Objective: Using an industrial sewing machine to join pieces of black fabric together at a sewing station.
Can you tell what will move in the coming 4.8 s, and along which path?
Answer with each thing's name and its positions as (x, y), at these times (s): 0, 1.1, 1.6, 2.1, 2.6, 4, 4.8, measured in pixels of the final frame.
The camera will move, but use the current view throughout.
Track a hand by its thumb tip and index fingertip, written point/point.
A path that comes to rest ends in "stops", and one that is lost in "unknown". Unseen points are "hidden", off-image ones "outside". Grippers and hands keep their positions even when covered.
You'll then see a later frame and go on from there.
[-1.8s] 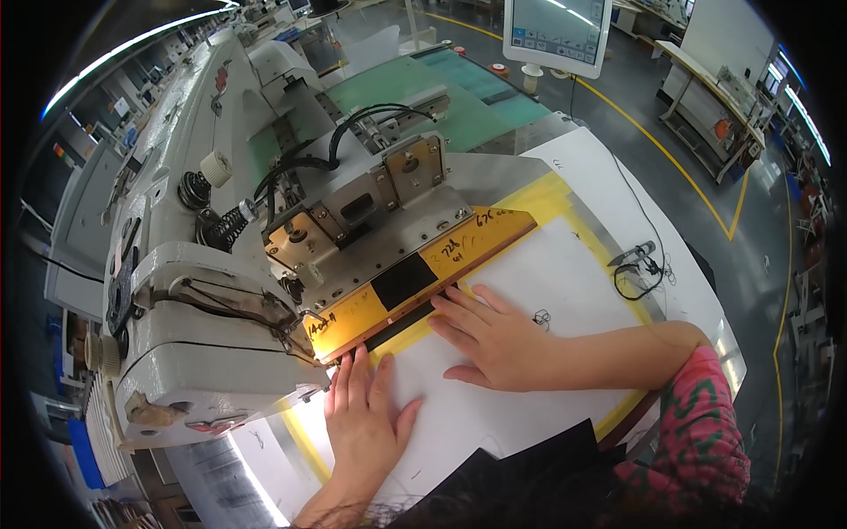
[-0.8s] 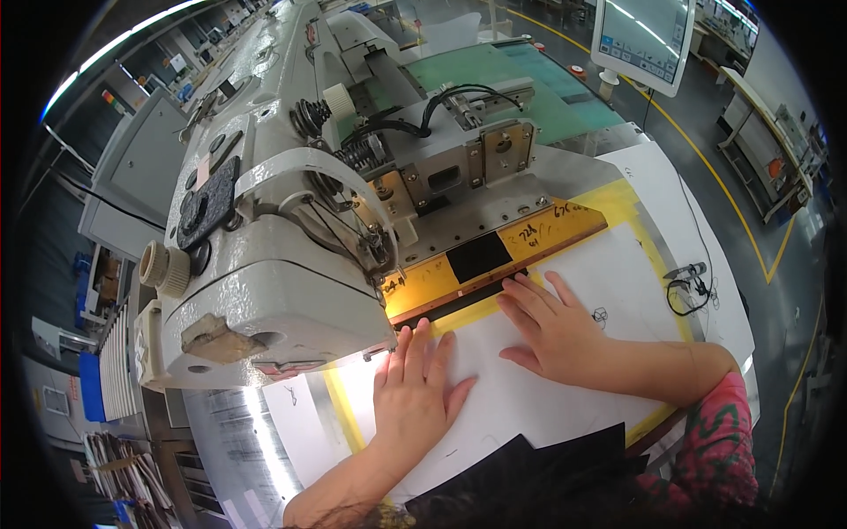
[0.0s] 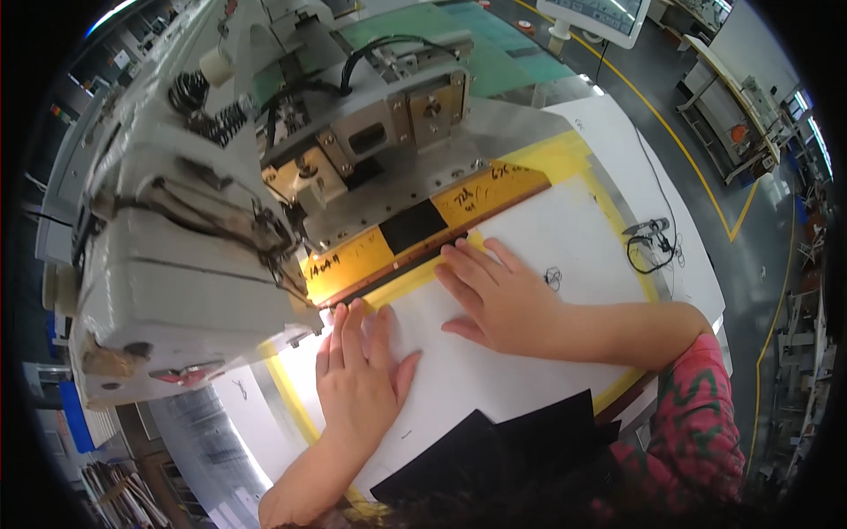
black notched fabric panel: (450, 460) (443, 491) (456, 366) (424, 331) (425, 328) (422, 322) (423, 321)
black fabric piece: (401, 274) (412, 259) (414, 265) hidden hidden hidden hidden
left hand: (411, 352)/(382, 307) (417, 337)/(390, 296) (391, 388)/(389, 374) (418, 357)/(390, 314) unknown
right hand: (451, 323)/(446, 267) (482, 447)/(466, 433) (459, 310)/(461, 299) (431, 275)/(437, 256) (426, 271)/(435, 257) (469, 300)/(456, 259) (464, 307)/(453, 259)

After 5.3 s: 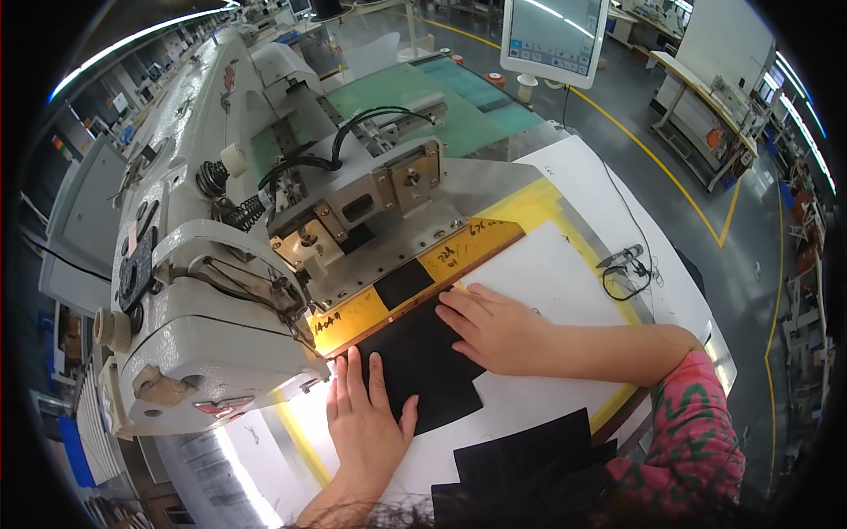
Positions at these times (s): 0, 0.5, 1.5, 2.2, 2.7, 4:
right hand: (455, 351)/(444, 307) (432, 370)/(409, 338) (445, 365)/(423, 325) (439, 370)/(412, 334) (439, 370)/(417, 331) (456, 357)/(437, 317)

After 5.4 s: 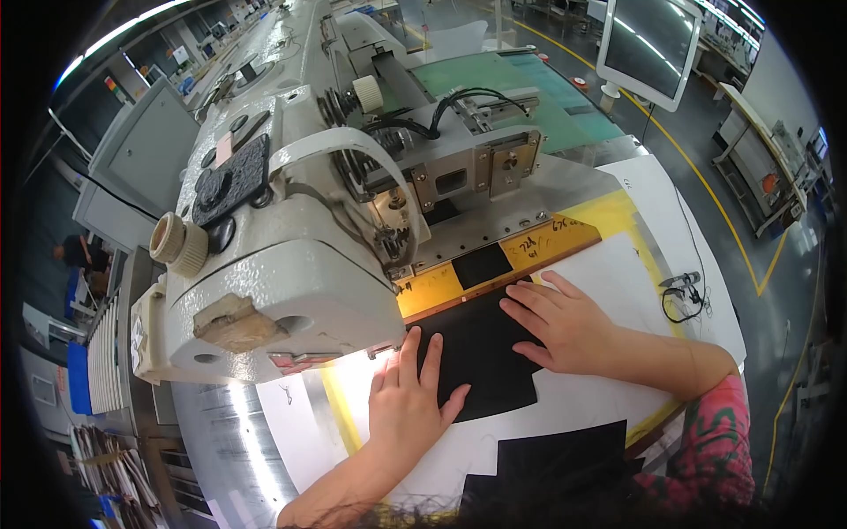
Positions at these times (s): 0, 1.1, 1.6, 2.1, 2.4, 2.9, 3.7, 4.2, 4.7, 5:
left hand: (462, 387)/(436, 336) (453, 388)/(430, 340) (452, 387)/(426, 342) (450, 386)/(424, 345) (463, 378)/(440, 340) (522, 358)/(506, 310) (530, 354)/(514, 307) (522, 358)/(505, 311) (512, 364)/(502, 314) (522, 356)/(505, 311)
right hand: (519, 347)/(508, 303) (513, 352)/(499, 306) (510, 353)/(498, 305) (519, 350)/(505, 308) (533, 342)/(522, 300) (541, 325)/(532, 298) (545, 327)/(539, 303) (540, 332)/(531, 303) (536, 334)/(531, 312) (542, 323)/(540, 309)

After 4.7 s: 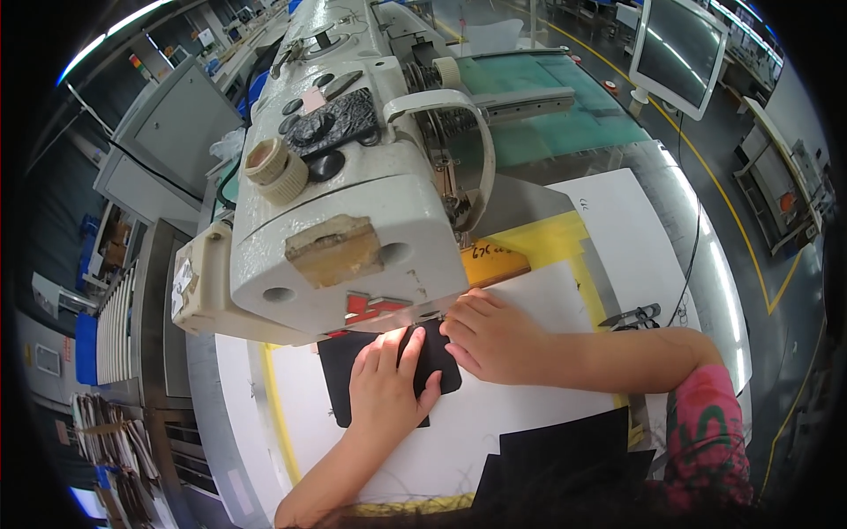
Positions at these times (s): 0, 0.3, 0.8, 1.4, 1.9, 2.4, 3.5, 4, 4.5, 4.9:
black notched fabric panel: (386, 372) (390, 371) (390, 372) (409, 344) (488, 343) (754, 432) (709, 388) stops
black fabric piece: hidden hidden hidden hidden (426, 322) (699, 422) (703, 340) stops
black notched fabric panel: (562, 458) (562, 458) (562, 458) (490, 482) (469, 483) (478, 462) (449, 446) (431, 478) (421, 475) (403, 490)
left hand: (432, 376)/(420, 330) (438, 371)/(422, 328) (419, 384)/(411, 358) (475, 493)/(500, 456) (435, 470)/(459, 458) (410, 439)/(421, 422) (368, 424)/(382, 421) (429, 517)/(460, 494) (449, 503)/(481, 488) (458, 499)/(474, 485)
right hand: (453, 352)/(449, 331) (459, 343)/(455, 331) (459, 384)/(453, 364) (417, 391)/(396, 368) (532, 385)/(514, 364) (772, 430)/(779, 421) (724, 424)/(717, 415) (685, 410)/(682, 410) (591, 448)/(600, 435) (617, 437)/(622, 430)

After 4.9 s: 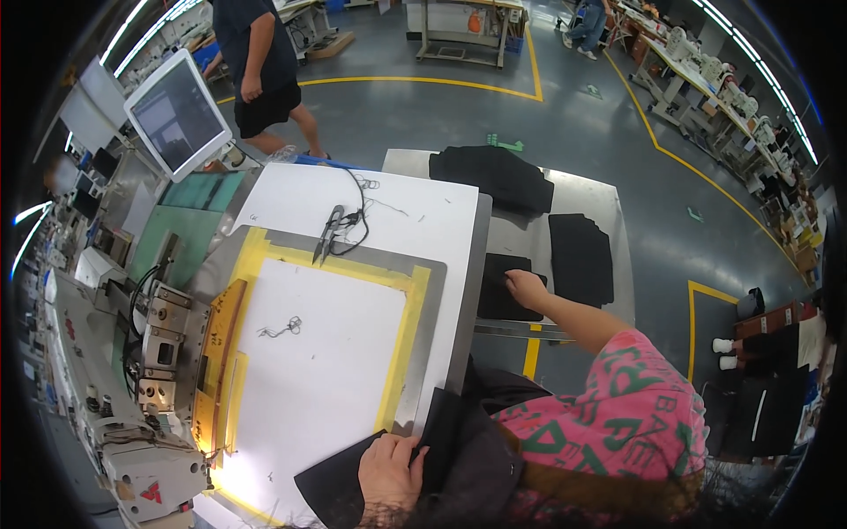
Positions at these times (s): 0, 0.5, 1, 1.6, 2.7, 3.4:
black notched fabric panel: (347, 485) (323, 503) (321, 498) (326, 487) stops
black fabric piece: (507, 287) (510, 290) (511, 282) (270, 399) (243, 420) (228, 412)
left hand: (426, 453)/(412, 433) (396, 480)/(374, 451) (381, 477)/(365, 453) (302, 408)/(313, 392) (288, 404)/(272, 383) (297, 434)/(258, 414)
right hand: (505, 283)/(503, 276) (498, 294)/(501, 288) (512, 245)/(517, 251) (347, 421)/(337, 416) (272, 417)/(245, 397) (282, 417)/(244, 387)

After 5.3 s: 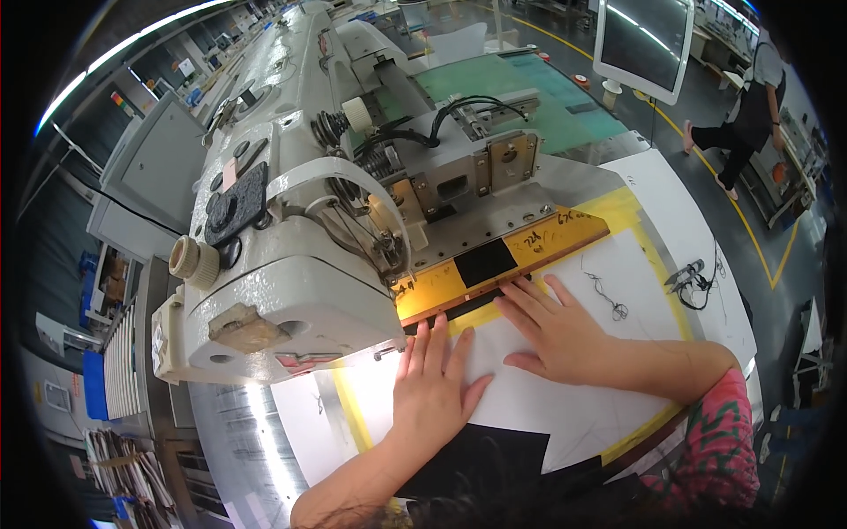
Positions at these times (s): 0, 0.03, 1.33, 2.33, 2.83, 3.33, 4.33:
black notched fabric panel: (479, 464) (479, 464) (479, 464) (479, 464) (479, 464) (475, 468) (479, 362)
left hand: (485, 379)/(465, 331) (485, 379)/(466, 331) (481, 382)/(463, 334) (479, 382)/(454, 337) (425, 432)/(406, 400) (449, 430)/(442, 415) (462, 390)/(443, 347)
right hand: (508, 359)/(507, 299) (509, 360)/(508, 300) (505, 364)/(504, 308) (498, 369)/(505, 314) (509, 356)/(506, 309) (502, 445)/(481, 401) (476, 319)/(496, 302)

